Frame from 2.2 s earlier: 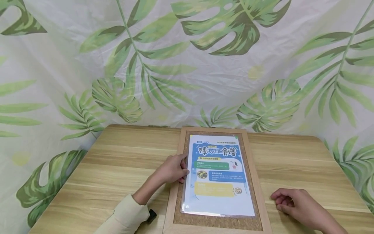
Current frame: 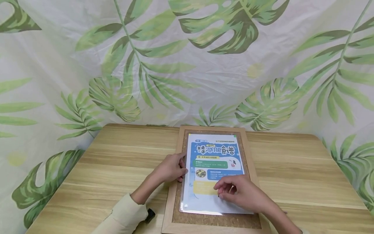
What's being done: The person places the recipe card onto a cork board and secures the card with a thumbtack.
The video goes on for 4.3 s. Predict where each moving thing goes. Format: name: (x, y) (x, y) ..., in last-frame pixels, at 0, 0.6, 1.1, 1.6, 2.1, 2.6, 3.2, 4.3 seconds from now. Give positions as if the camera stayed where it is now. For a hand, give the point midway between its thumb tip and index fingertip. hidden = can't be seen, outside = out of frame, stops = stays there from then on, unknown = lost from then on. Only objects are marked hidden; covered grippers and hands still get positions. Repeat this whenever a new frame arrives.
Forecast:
black thumbtack: (219, 196) (201, 200) (188, 205) hidden hidden hidden hidden (184, 207)
right hand: (210, 192) (193, 197) (180, 202) (176, 204) (177, 203) (178, 203) (178, 203) (179, 206)

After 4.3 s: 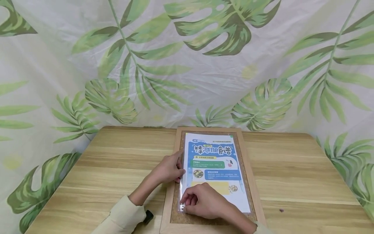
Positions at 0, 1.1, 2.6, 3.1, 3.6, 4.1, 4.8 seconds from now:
purple thumbtack: (281, 211) (281, 211) hidden (281, 210) (281, 214) (276, 213) (261, 202)
right hand: (177, 207) (205, 198) (267, 203) (271, 204) (270, 210) (266, 210) (251, 200)

